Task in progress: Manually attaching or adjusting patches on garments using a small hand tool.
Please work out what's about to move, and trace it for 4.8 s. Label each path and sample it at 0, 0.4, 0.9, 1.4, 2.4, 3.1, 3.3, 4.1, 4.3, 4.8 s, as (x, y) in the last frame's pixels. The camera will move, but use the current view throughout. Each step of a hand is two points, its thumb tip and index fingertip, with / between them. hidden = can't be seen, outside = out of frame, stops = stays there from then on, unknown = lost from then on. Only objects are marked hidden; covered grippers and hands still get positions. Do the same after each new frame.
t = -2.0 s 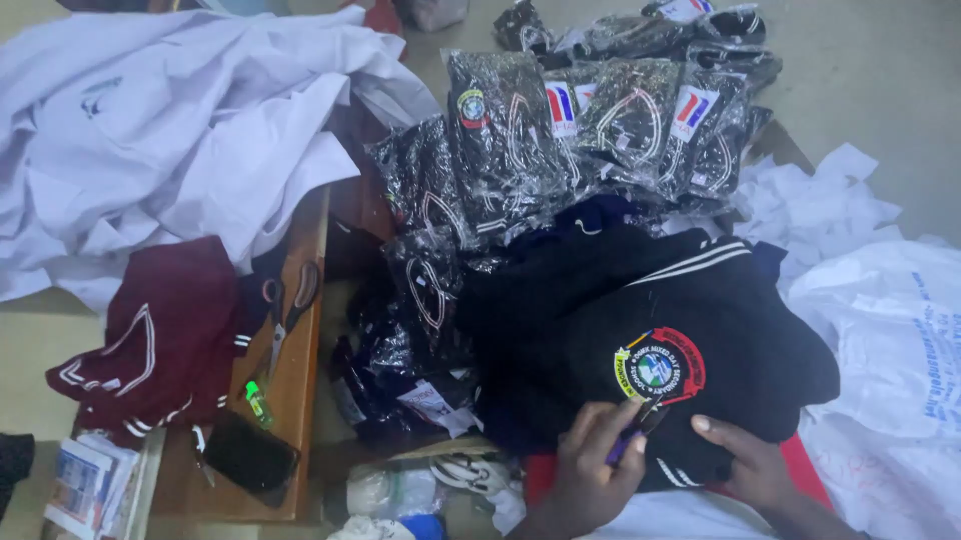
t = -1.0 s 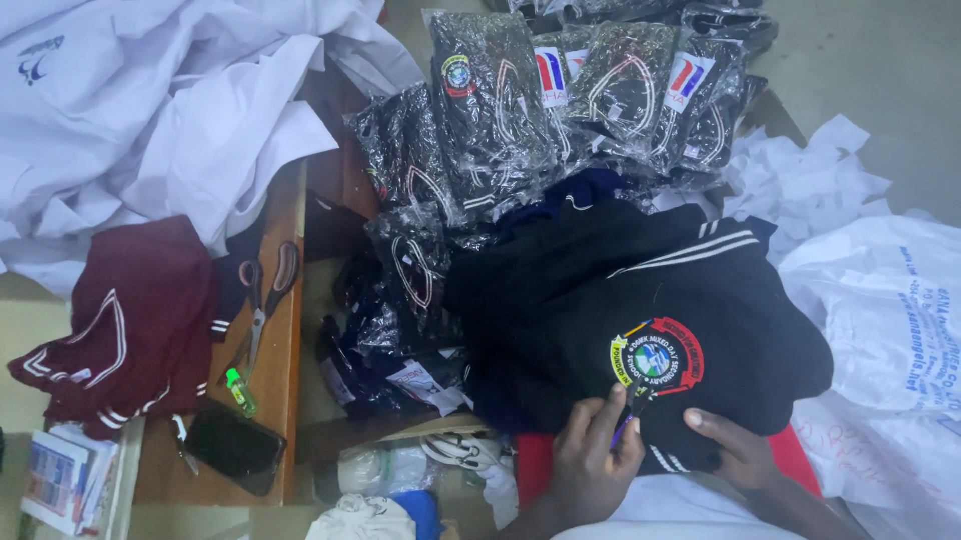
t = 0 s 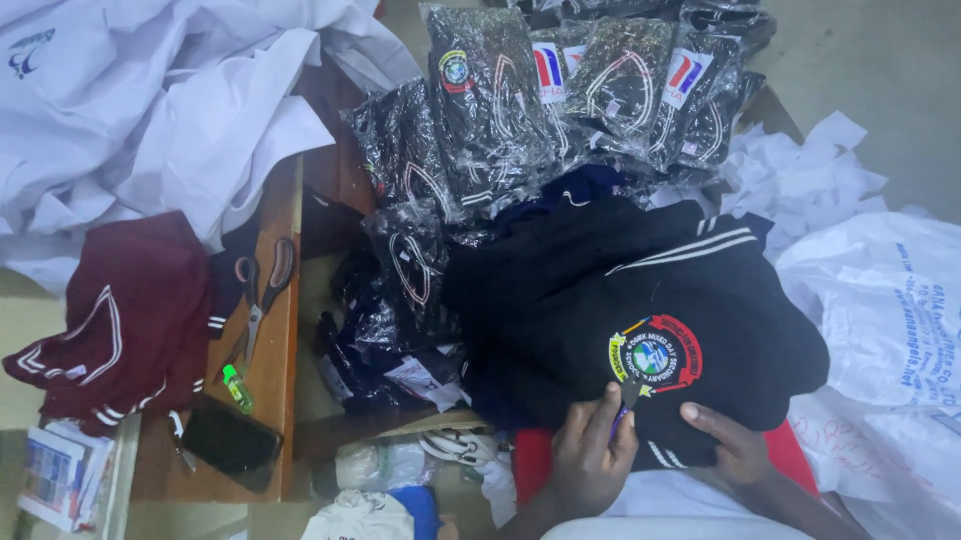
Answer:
purple thread snips: (622, 408) (624, 413) (631, 419) (629, 420) (637, 409) (618, 403) (588, 383) (591, 373) stops
left hand: (628, 416)/(613, 389) (627, 411)/(619, 389) (634, 425)/(621, 398) (633, 423)/(621, 396) (637, 418)/(631, 394) (614, 405)/(621, 381) (600, 393)/(623, 376) (616, 388)/(614, 365) stops
right hand: (675, 462)/(689, 409) (676, 460)/(691, 410) (685, 416)/(682, 389) (673, 461)/(692, 410) (677, 469)/(700, 410) (700, 401)/(685, 376) (704, 398)/(690, 376) (706, 400)/(692, 372) (704, 402)/(689, 372) (707, 399)/(694, 382)

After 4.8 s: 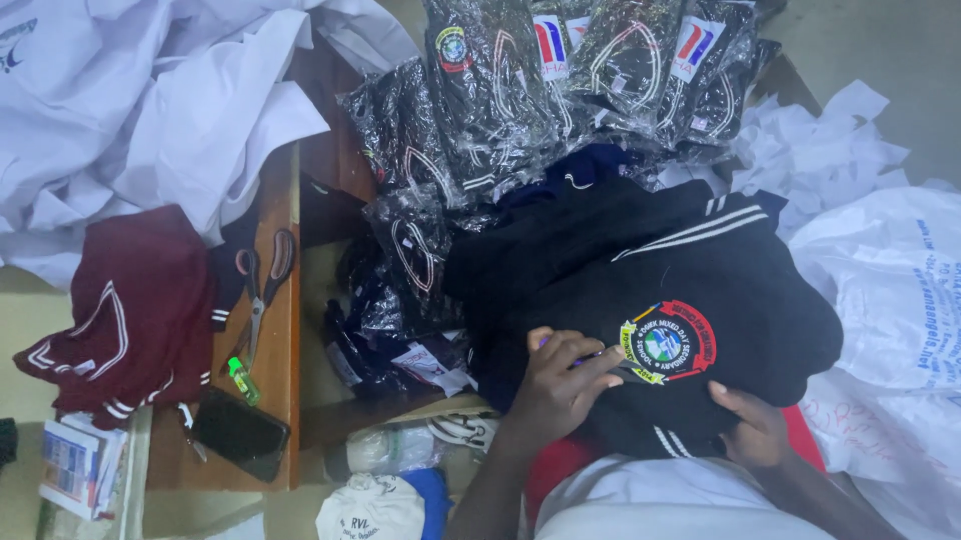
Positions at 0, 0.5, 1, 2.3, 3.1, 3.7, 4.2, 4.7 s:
purple thread snips: (595, 357) (598, 351) (599, 353) (621, 352) stops
left hand: (619, 376)/(621, 357) (623, 367)/(624, 349) (624, 360)/(625, 351) (640, 369)/(642, 346) (650, 360)/(655, 337) (646, 355)/(645, 339) stops
right hand: (715, 385)/(701, 368) (716, 386)/(700, 359) (714, 383)/(687, 384) (699, 403)/(692, 390) (697, 392)/(679, 358) (692, 396)/(673, 362) stops

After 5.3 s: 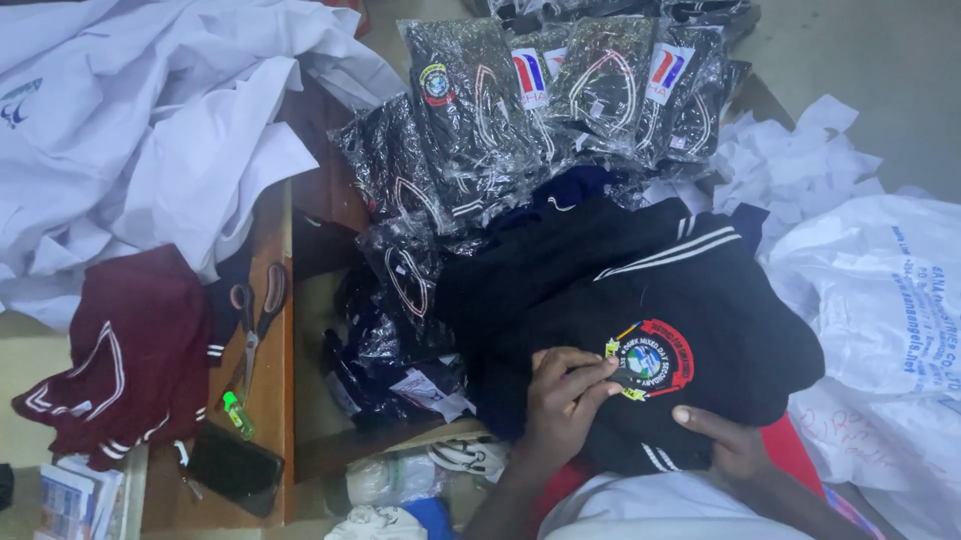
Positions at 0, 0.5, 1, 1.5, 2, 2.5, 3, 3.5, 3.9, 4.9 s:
purple thread snips: (599, 372) (606, 371) (608, 375) (584, 352) (588, 371) (585, 381) (597, 383) (561, 389) (574, 370) (577, 369)
left hand: (620, 382)/(614, 363) (626, 378)/(619, 363) (630, 378)/(622, 370) (598, 358)/(588, 335) (605, 381)/(594, 360) (602, 386)/(597, 362) (604, 388)/(606, 368) (580, 386)/(585, 356) (587, 381)/(585, 351) (585, 378)/(589, 348)
right hand: (676, 409)/(662, 364) (683, 404)/(650, 372) (681, 408)/(640, 375) (704, 448)/(680, 420) (721, 443)/(699, 405) (716, 409)/(696, 363) (715, 410)/(689, 376) (715, 411)/(692, 367) stops

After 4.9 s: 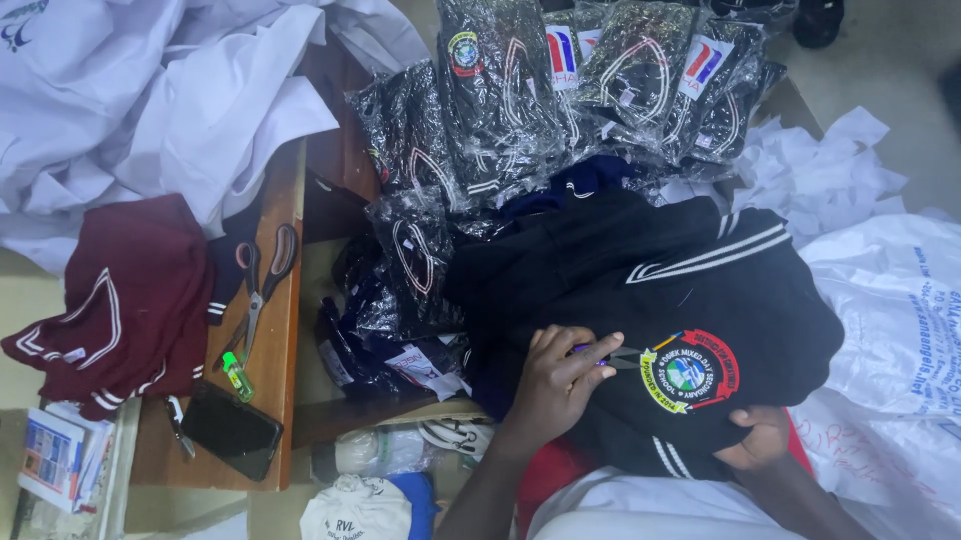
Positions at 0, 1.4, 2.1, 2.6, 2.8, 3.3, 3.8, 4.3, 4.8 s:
purple thread snips: (605, 357) (625, 364) (631, 369) (607, 361) (603, 363) (615, 361) (617, 358) (627, 369) (627, 370)
left hand: (611, 367)/(620, 337) (610, 360)/(637, 353) (615, 361)/(643, 356) (594, 362)/(613, 335) (604, 375)/(608, 336) (608, 369)/(615, 339) (607, 365)/(616, 341) (623, 377)/(633, 345) (622, 377)/(634, 345)

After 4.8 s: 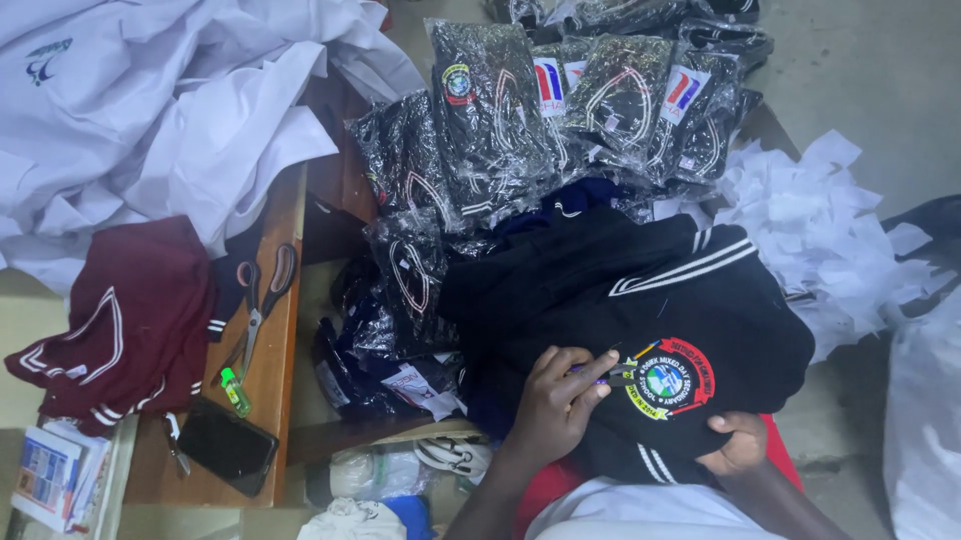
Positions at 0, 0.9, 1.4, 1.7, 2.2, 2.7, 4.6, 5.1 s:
black sweater with embroidered crest: (629, 330) (628, 329) (630, 330) (631, 329) (629, 333) (626, 332) (618, 312) (630, 321)
purple thread snips: (608, 376) (611, 373) (616, 369) (618, 367) hidden hidden (583, 431) (488, 358)
left hand: (603, 384)/(614, 353) (601, 375)/(612, 351) (605, 372)/(618, 352) (604, 371)/(621, 350) (656, 512)/(705, 488) (587, 343)/(561, 296) (600, 454)/(645, 430) (483, 340)/(484, 307)
right hand: (714, 417)/(687, 380) (712, 418)/(687, 377) (713, 418)/(685, 378) (714, 416)/(691, 384) (684, 439)/(666, 423) (677, 443)/(660, 414) (744, 332)/(696, 314) unknown

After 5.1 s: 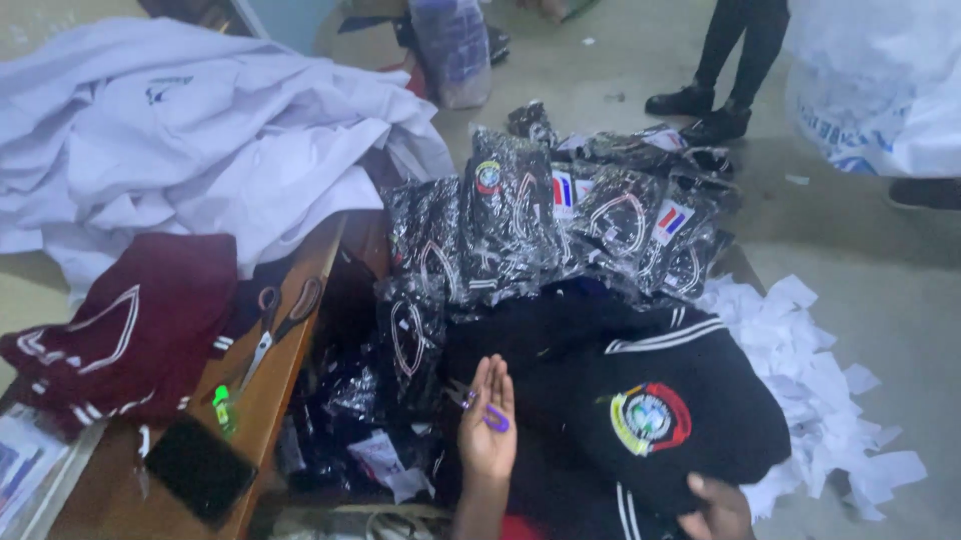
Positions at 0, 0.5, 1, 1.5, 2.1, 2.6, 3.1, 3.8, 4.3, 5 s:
black sweater with embroidered crest: (613, 397) (633, 400) (617, 402) stops
purple thread snips: (482, 409) (508, 309) (508, 307) (508, 322) (534, 338) (520, 337) (520, 366) (514, 337) (605, 358) (353, 392)
navy blue sweater: (571, 293) (571, 293) (571, 293) (571, 293) (571, 293) (571, 293) (546, 293) (558, 251) (581, 223) (698, 192)
left hand: (482, 389)/(485, 362) (520, 312)/(524, 298) (516, 305)/(521, 301) (523, 319)/(530, 319) (547, 346)/(554, 348) (529, 351)/(535, 349) (524, 361)/(523, 363) (518, 327)/(526, 332) (583, 340)/(590, 339) (356, 392)/(360, 382)

